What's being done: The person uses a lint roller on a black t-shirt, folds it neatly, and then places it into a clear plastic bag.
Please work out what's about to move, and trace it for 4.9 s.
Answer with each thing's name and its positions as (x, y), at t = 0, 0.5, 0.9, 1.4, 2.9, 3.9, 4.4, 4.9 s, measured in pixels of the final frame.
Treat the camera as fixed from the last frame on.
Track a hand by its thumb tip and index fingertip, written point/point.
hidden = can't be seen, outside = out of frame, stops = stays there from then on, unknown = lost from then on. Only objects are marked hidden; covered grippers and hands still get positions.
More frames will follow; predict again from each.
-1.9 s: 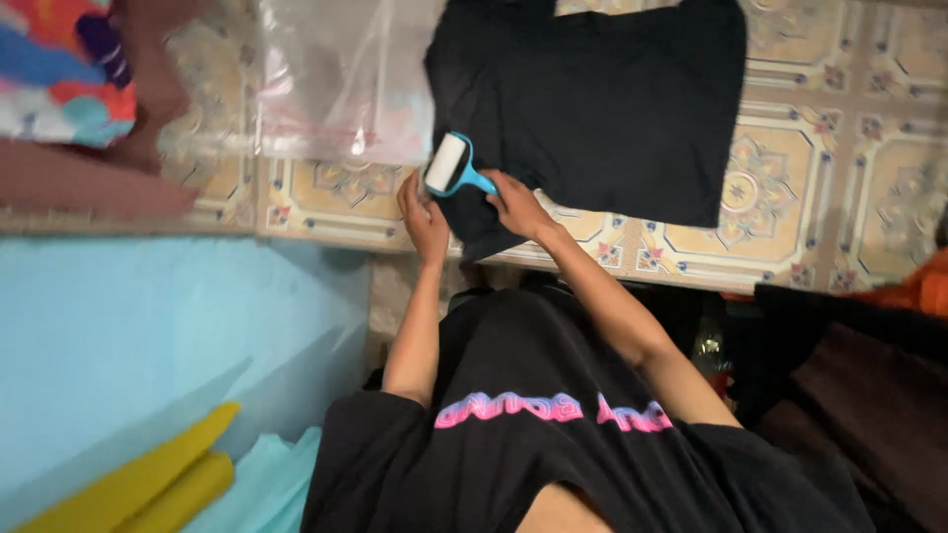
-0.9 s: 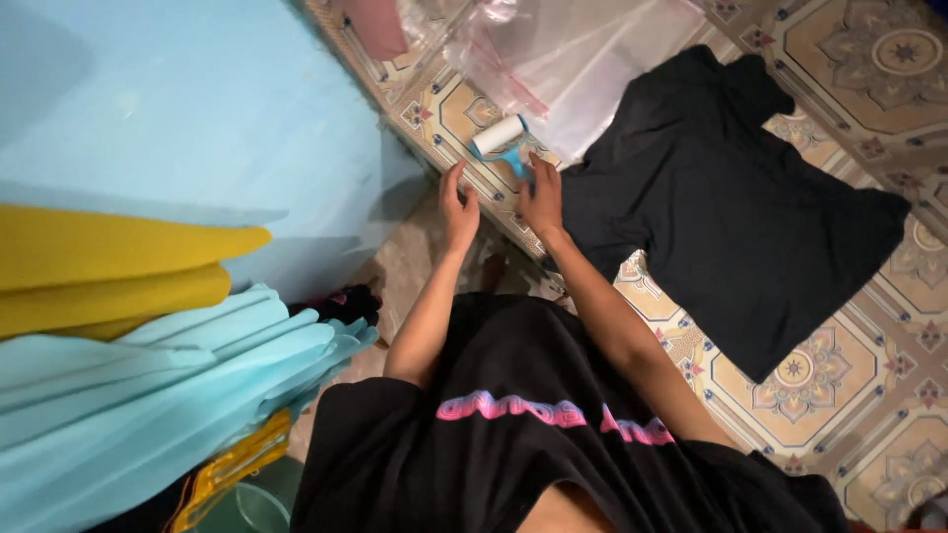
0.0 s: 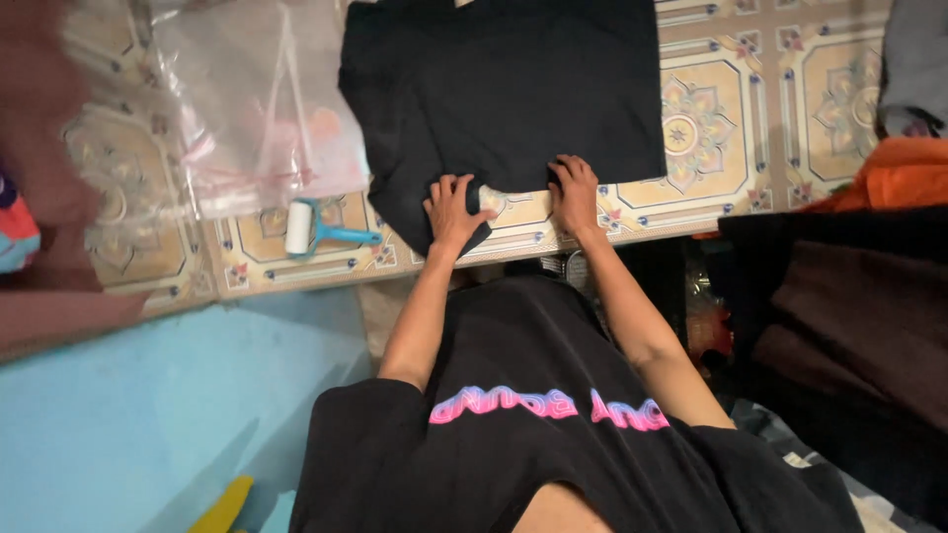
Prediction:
black t-shirt: (504, 96) (516, 98) (509, 91) (516, 77) (512, 73) (510, 76) (519, 83) (511, 82)
left hand: (494, 218)/(474, 178) (448, 219)/(457, 202) (434, 162)/(440, 150) (427, 175)/(412, 152) (412, 117)/(404, 90) (510, 125)/(516, 97) (515, 128)/(510, 121) (432, 149)/(412, 126)
right hand: (548, 187)/(548, 164) (579, 189)/(579, 191) (595, 142)/(594, 141) (618, 171)/(637, 136) (649, 137)/(651, 131) (655, 95)/(652, 86) (661, 122)/(657, 102) (642, 123)/(664, 114)

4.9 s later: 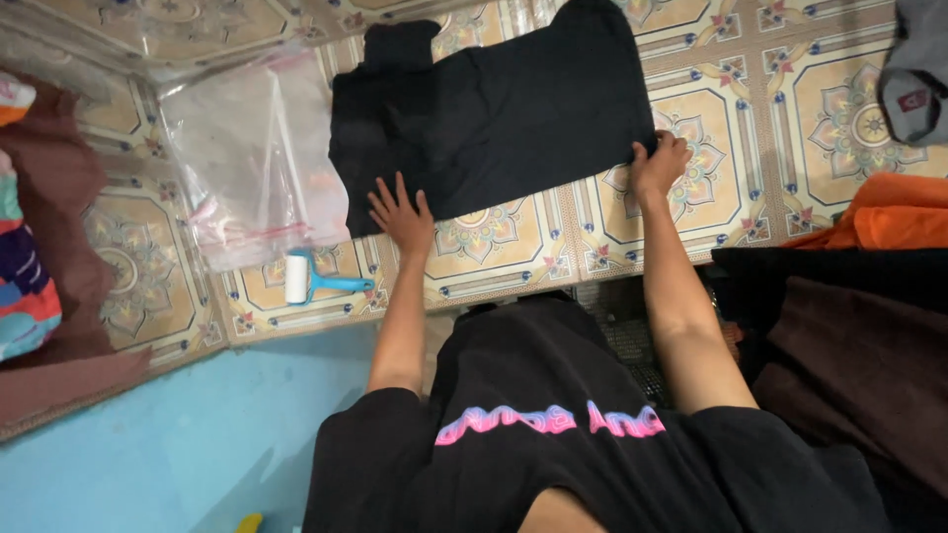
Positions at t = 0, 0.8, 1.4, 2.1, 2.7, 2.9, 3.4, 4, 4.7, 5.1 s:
black t-shirt: (492, 121) (495, 132) (495, 132) (495, 132) (487, 150) (492, 158) (497, 141) (494, 153) (489, 186) (489, 186)
left hand: (421, 193)/(400, 173) (458, 193)/(420, 163) (420, 175)/(400, 153) (433, 173)/(418, 144) (438, 139)/(425, 108) (442, 125)/(435, 92) (440, 99)/(454, 71) (398, 91)/(387, 79) (422, 206)/(402, 180) (423, 205)/(407, 187)
right hand: (633, 143)/(654, 133) (529, 182)/(544, 148) (443, 183)/(439, 156) (470, 174)/(475, 137) (558, 113)/(548, 83) (579, 81)/(565, 47) (592, 44)/(604, 40) (627, 79)/(623, 76) (557, 154)/(560, 125) (549, 159)/(561, 124)

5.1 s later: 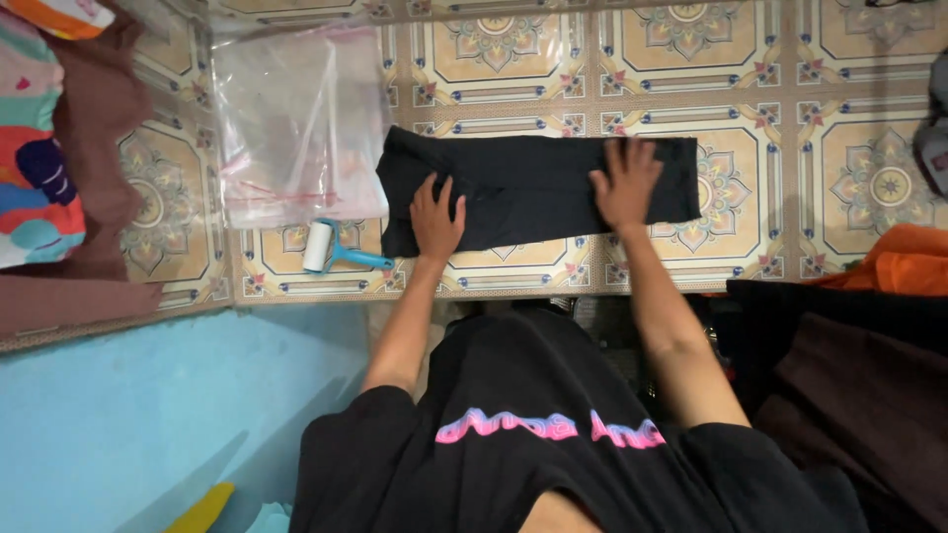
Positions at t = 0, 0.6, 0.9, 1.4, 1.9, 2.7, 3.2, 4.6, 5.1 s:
black t-shirt: (536, 188) (536, 188) (537, 184) (489, 193) (483, 189) (489, 190) (548, 181) (528, 202) (535, 198)
left hand: (464, 197)/(452, 178) (528, 195)/(521, 161) (558, 217)/(558, 181) (514, 172)/(499, 177) (508, 219)/(511, 186) (431, 200)/(421, 193) (541, 189)/(541, 174) (499, 180)/(487, 172) (495, 168)/(473, 157)
right hand: (590, 172)/(607, 140) (644, 181)/(695, 160) (658, 177)/(681, 170) (534, 197)/(547, 173) (520, 207)/(517, 176) (483, 193)/(500, 156) (569, 191)/(562, 182) (560, 205)/(561, 197) (590, 162)/(614, 153)

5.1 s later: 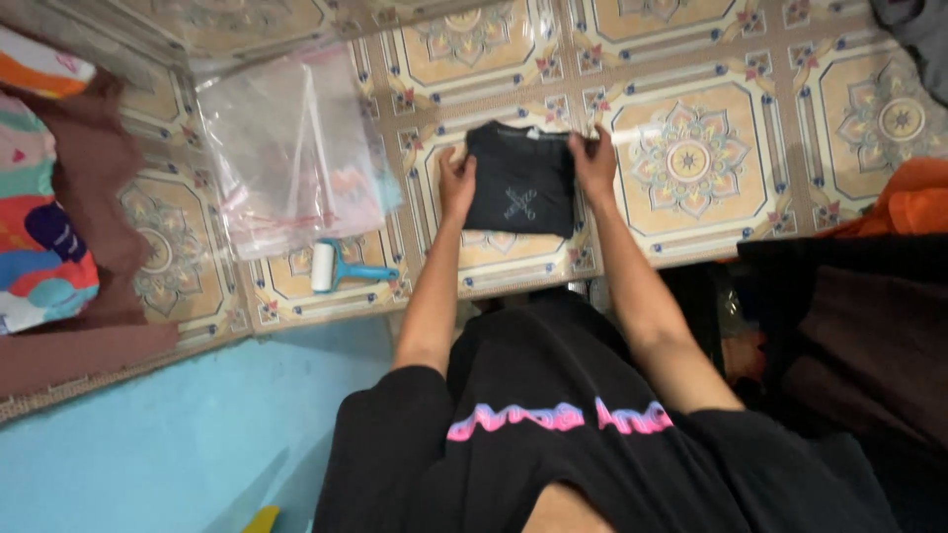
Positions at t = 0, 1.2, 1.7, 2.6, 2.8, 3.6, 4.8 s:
blue lint roller: (336, 268) (336, 268) (336, 268) (336, 268) (336, 268) (336, 268) (520, 140)
black t-shirt: (520, 181) (501, 164) (504, 161) (509, 163) (509, 161) (501, 147) (501, 147)
left hand: (474, 155)/(453, 148) (448, 140)/(448, 150) (463, 127)/(455, 119) (457, 139)/(452, 135) (453, 140)/(440, 138) (495, 183)/(477, 158) (473, 166)/(468, 147)
right hand: (568, 136)/(593, 124) (549, 146)/(556, 145) (544, 153)/(554, 130) (537, 181)/(551, 143) (531, 185)/(543, 149) (512, 191)/(519, 164) (531, 176)/(539, 155)

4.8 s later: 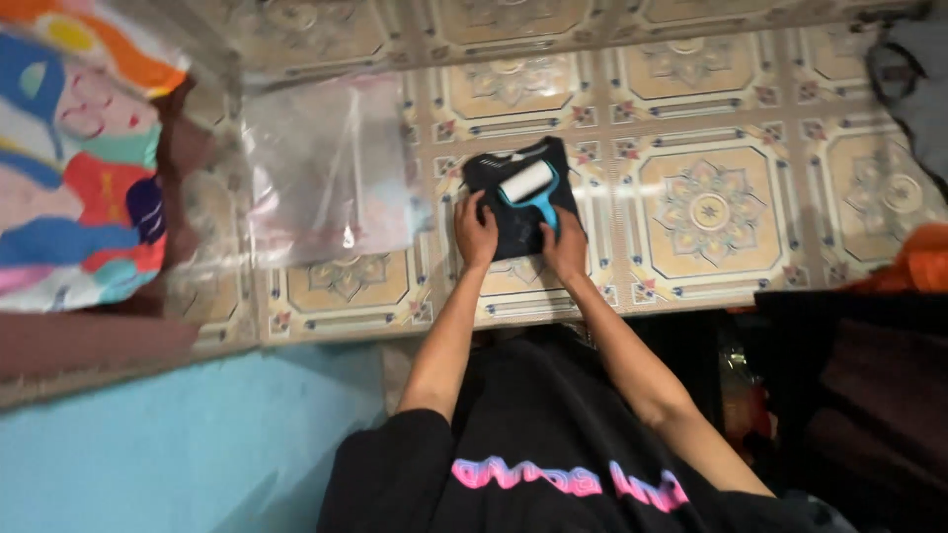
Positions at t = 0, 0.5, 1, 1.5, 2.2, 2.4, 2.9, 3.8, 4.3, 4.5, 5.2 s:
blue lint roller: (532, 190) (546, 173) (558, 215) (506, 207) (530, 228) (513, 210) (502, 210) (515, 254) (502, 187) (559, 241) (613, 190)
left hand: (486, 209)/(484, 190) (515, 215)/(510, 184) (527, 232)/(521, 203) (460, 188)/(446, 171) (469, 160)/(464, 152) (456, 167)/(451, 160) (476, 226)/(468, 220) (467, 252)/(464, 234) (491, 240)/(475, 213) (497, 241)/(477, 213) (512, 242)/(493, 207)
right hand: (540, 226)/(550, 207) (549, 201)/(562, 184) (565, 249)/(575, 227) (515, 242)/(522, 219) (541, 261)/(544, 234) (522, 243)/(527, 219) (509, 245)/(513, 219) (528, 294)/(527, 261) (509, 222)/(518, 192) (563, 272)/(573, 244) (608, 221)/(624, 203)

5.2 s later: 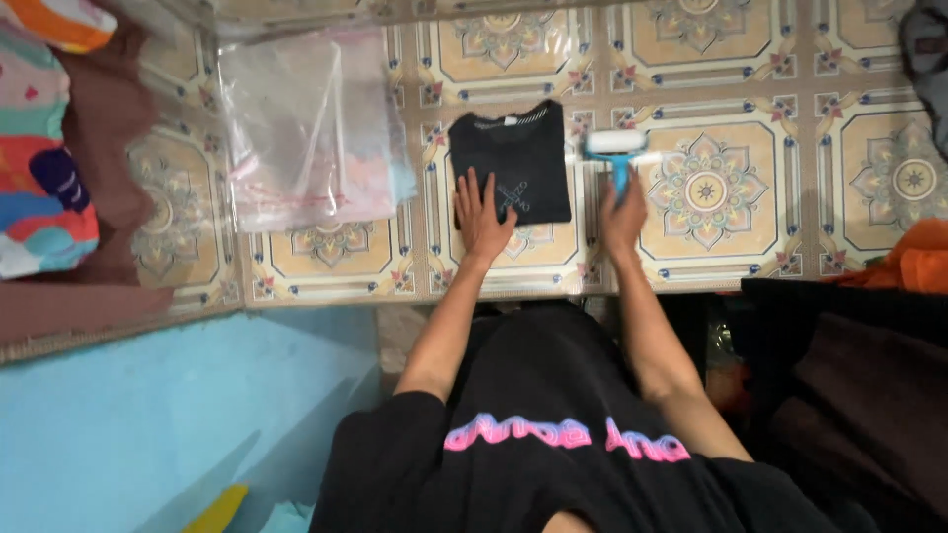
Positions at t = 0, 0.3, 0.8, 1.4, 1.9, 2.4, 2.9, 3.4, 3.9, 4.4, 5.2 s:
clear plastic bag: hidden hidden hidden (301, 121) (301, 121) (290, 120) (312, 131) (472, 98) (490, 111) (488, 110) (421, 135)
left hand: (511, 209)/(491, 173) (506, 210)/(493, 183) (418, 207)/(412, 188) (314, 225)/(297, 207) (297, 213)/(282, 196) (292, 203)/(282, 192) (298, 197)/(296, 192) (424, 181)/(409, 158) (507, 192)/(503, 167) (498, 171)/(497, 167) (464, 177)/(467, 173)
right hand: (610, 185)/(627, 165) (601, 190)/(627, 162) (462, 164)/(460, 144) (294, 203)/(269, 189) (292, 190)/(282, 191) (295, 183)/(285, 183) (337, 162)/(362, 132) (481, 137)/(494, 125) (531, 163)/(545, 148) (520, 168)/(535, 146) (535, 162)/(549, 133)

